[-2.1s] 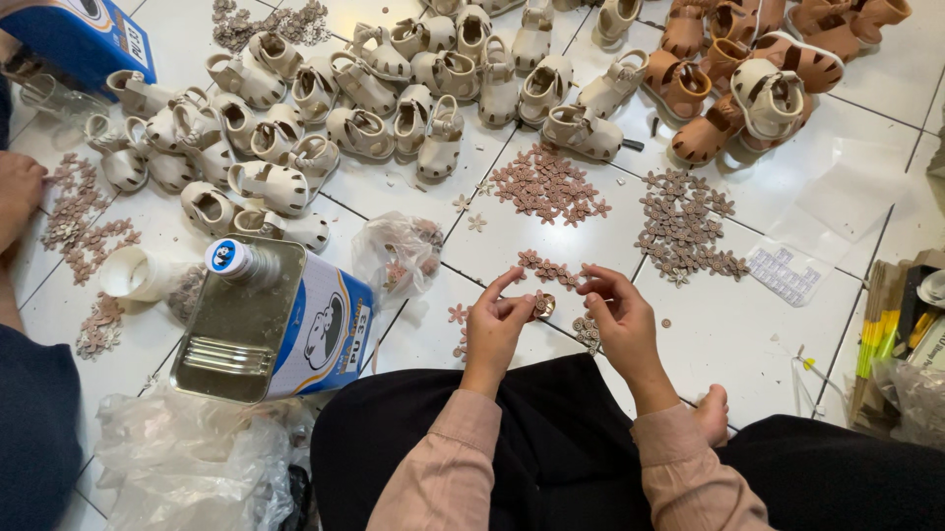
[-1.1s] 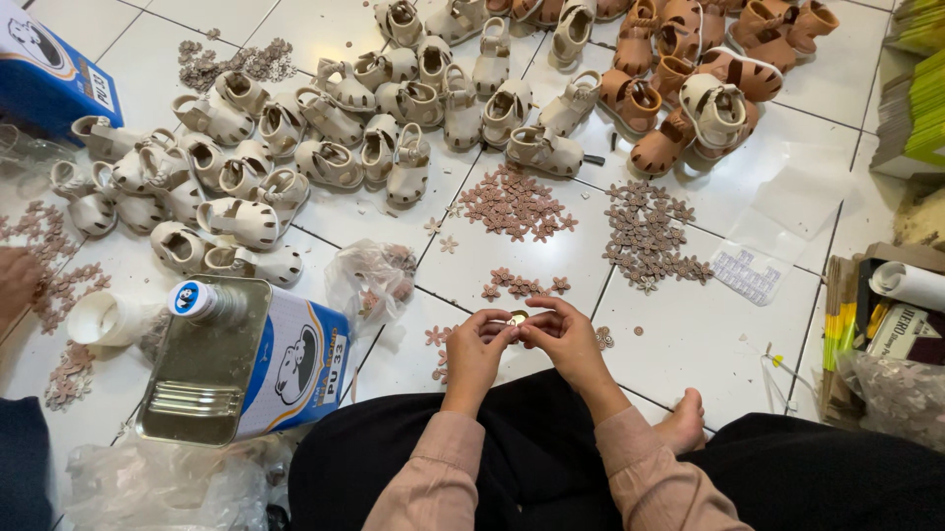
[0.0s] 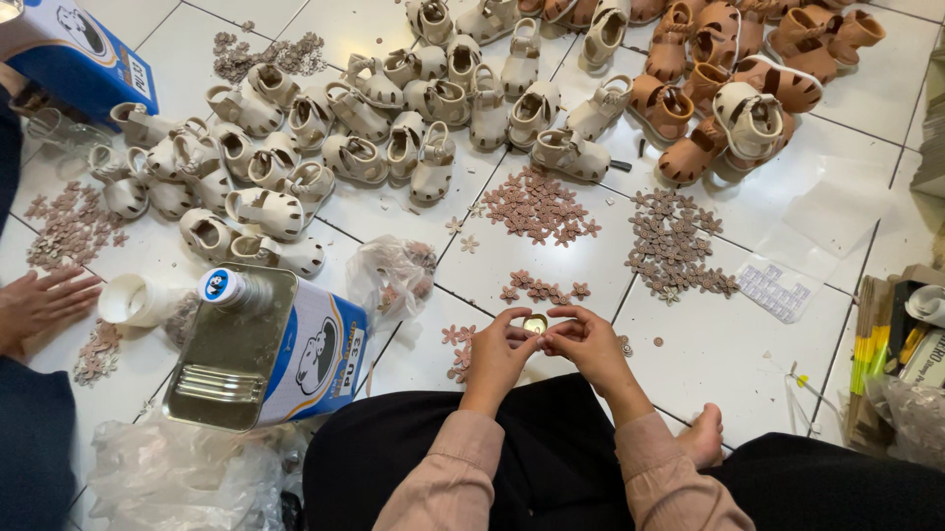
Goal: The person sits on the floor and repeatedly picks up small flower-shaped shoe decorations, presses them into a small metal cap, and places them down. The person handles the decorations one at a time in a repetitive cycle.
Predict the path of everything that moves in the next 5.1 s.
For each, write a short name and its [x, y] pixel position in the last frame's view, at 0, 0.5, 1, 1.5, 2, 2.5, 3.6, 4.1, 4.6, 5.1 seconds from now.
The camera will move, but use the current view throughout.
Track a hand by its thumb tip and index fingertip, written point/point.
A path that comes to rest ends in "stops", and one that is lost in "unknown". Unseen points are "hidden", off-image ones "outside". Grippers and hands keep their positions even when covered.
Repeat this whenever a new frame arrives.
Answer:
pink flower decoration: [539, 336] [538, 337] [541, 336] [547, 264] stops
left hand: [542, 338]/[531, 315] [535, 338]/[528, 315] [534, 338]/[525, 315] [507, 349]/[505, 346] [413, 370]/[427, 357] [404, 356]/[420, 346] [365, 351]/[375, 329] [357, 334]/[363, 316] [371, 294]/[377, 282] [370, 258]/[370, 264]
right hand: [545, 333]/[545, 311] [540, 336]/[540, 314] [537, 336]/[540, 316] [575, 302]/[584, 281] [546, 296]/[541, 242] [563, 316]/[564, 268] [520, 344]/[517, 300] [519, 341]/[518, 298] [536, 332]/[540, 287] [543, 323]/[549, 278]

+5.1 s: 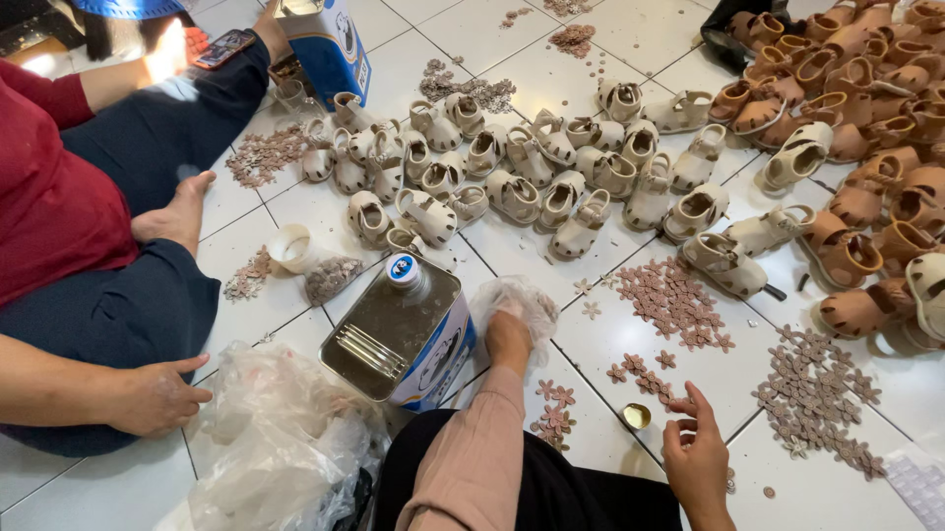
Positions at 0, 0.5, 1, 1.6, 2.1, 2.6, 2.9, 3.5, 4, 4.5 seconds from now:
pink flower decoration: hidden hidden hidden hidden hidden hidden [595, 415] [625, 396] stops
left hand: [525, 291]/[520, 297] [520, 302]/[516, 305] [518, 311]/[519, 304] [547, 306]/[540, 305] [574, 337]/[556, 318] [556, 336]/[546, 327] [593, 418]/[590, 398] [619, 387]/[627, 378] [615, 386]/[623, 376] [622, 391]/[627, 381]
right hand: [669, 420]/[689, 378] [663, 419]/[677, 379] [665, 431]/[674, 394] [675, 429]/[682, 391] [707, 440]/[711, 407] [721, 441]/[721, 408] [758, 435]/[765, 406] [669, 444]/[645, 411] stops

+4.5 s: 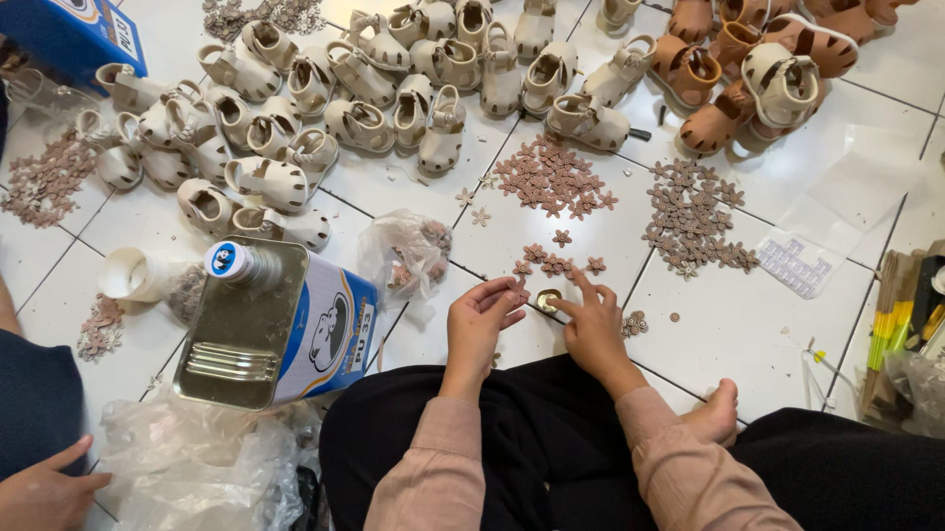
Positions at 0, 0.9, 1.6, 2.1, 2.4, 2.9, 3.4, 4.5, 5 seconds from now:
pink flower decoration: [518, 292] [525, 292] [526, 293] [525, 293] [532, 291] [537, 294] [539, 295] [549, 301] [548, 303]
small taupe flower decoration: hidden hidden hidden hidden hidden [689, 275] [675, 284] [552, 301] [551, 302]
left hand: [511, 291]/[516, 279] [520, 292]/[518, 271] [518, 291]/[515, 270] [520, 291]/[517, 271] [521, 292]/[518, 271] [526, 296]/[524, 277] [526, 297]/[526, 277] [536, 297]/[537, 275] [543, 302]/[531, 277]
right hand: [573, 321]/[544, 298] [563, 321]/[537, 290] [567, 320]/[528, 291] [567, 319]/[528, 291] [572, 317]/[556, 288] [673, 304]/[681, 270] [664, 302]/[668, 273] [577, 291]/[604, 248] [569, 302]/[570, 261]

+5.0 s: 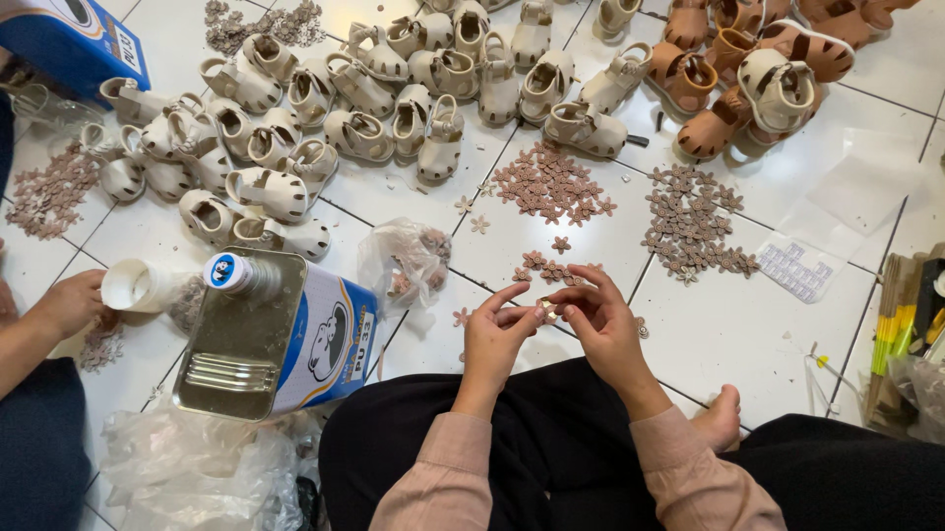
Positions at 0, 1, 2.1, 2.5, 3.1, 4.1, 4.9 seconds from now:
pink flower decoration: [546, 311] [556, 317] [589, 252] stops
small taupe flower decoration: [549, 310] [558, 317] [589, 252] stops
pink flower decoration: hidden hidden hidden hidden [493, 302] [524, 306] [525, 309]
left hand: [541, 310]/[529, 285] [550, 318]/[519, 279] [475, 304]/[462, 297] [473, 316]/[460, 305] [494, 303]/[493, 299] [513, 311]/[508, 290] [517, 310]/[505, 285]
right hand: [566, 310]/[567, 268] [569, 309]/[580, 270] [587, 314]/[581, 284] [580, 328]/[546, 308] [582, 326]/[549, 303] [590, 315]/[568, 289] [566, 335]/[526, 309]

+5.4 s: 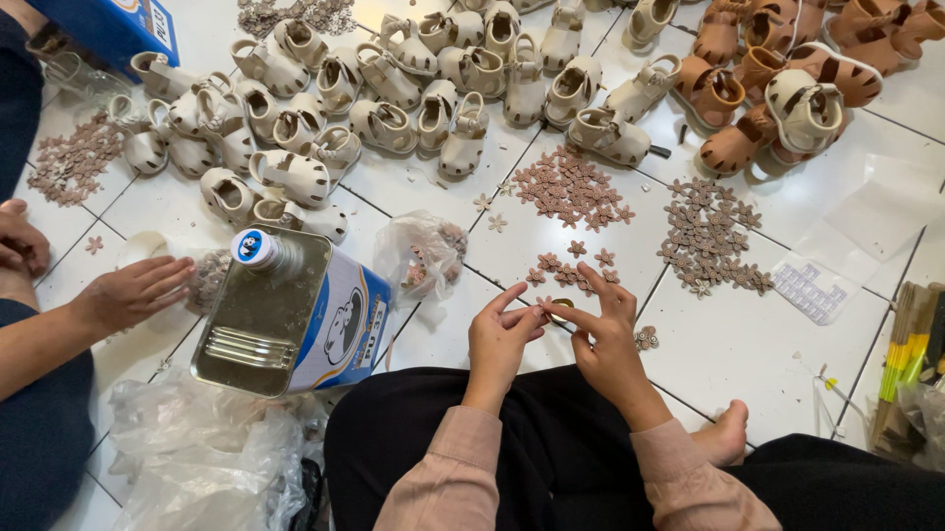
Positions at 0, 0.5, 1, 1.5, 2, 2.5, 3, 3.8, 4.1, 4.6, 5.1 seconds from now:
pink flower decoration: [543, 308] [546, 310] [552, 313] [553, 314] [562, 323] [566, 325] [564, 321] [569, 329] [612, 292] [591, 267] [591, 267]
small taupe flower decoration: hidden hidden hidden [611, 324] [569, 320] [568, 325] [566, 321] [571, 330] [612, 292] [591, 267] [591, 267]
left hand: [538, 308]/[525, 284] [538, 310]/[525, 286] [545, 314]/[536, 288] [546, 315]/[537, 289] [555, 317]/[546, 288] [559, 319]/[553, 291] [560, 319]/[541, 287] [566, 334]/[543, 286] [509, 309]/[497, 288] [507, 306]/[494, 289] [510, 300]/[505, 305]
right hand: [584, 335]/[545, 306] [615, 324]/[615, 300] [608, 319]/[600, 281] [610, 318]/[624, 266] [578, 323]/[597, 267] [590, 315]/[606, 267] [591, 319]/[586, 274] [577, 326]/[587, 280] [619, 285]/[645, 259] [610, 315]/[605, 288] [586, 329]/[563, 306]

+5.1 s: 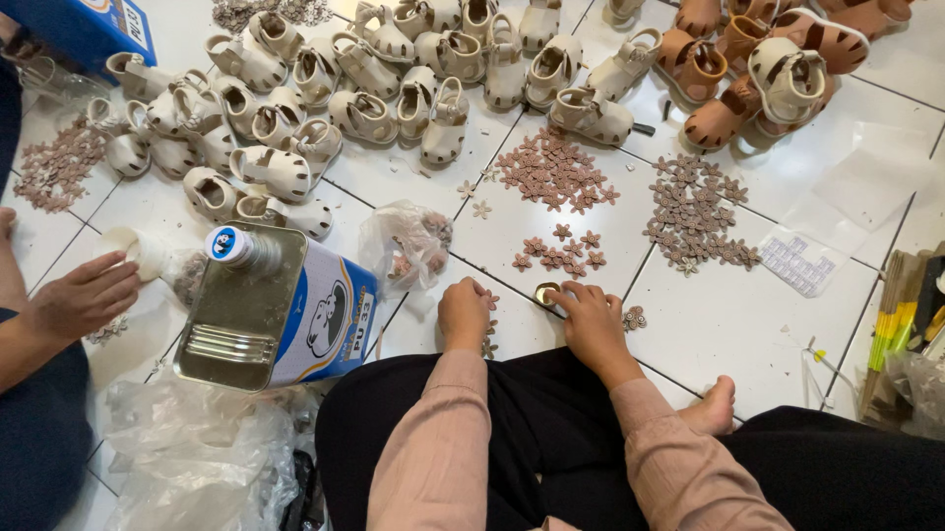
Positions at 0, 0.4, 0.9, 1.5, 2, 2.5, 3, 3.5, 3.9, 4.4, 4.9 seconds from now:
pink flower decoration: [489, 299] [491, 290] [480, 277] [513, 307] [521, 292] [521, 292] [521, 293] [521, 293] [522, 293] [533, 298] [539, 301]
left hand: [492, 286]/[488, 291] [495, 286]/[488, 291] [486, 279]/[481, 279] [502, 310]/[505, 302] [512, 294]/[506, 275] [512, 294]/[507, 275] [511, 295]/[509, 278] [511, 295]/[510, 278] [512, 295]/[508, 279] [524, 298]/[522, 282] [530, 298]/[530, 280]
right hand: [569, 312]/[545, 289] [568, 313]/[542, 290] [572, 310]/[546, 287] [578, 316]/[553, 291] [575, 321]/[535, 292] [565, 324]/[522, 293] [566, 323]/[522, 294] [566, 323]/[521, 295] [613, 285]/[605, 260] [595, 304]/[584, 273] [557, 307]/[568, 262]

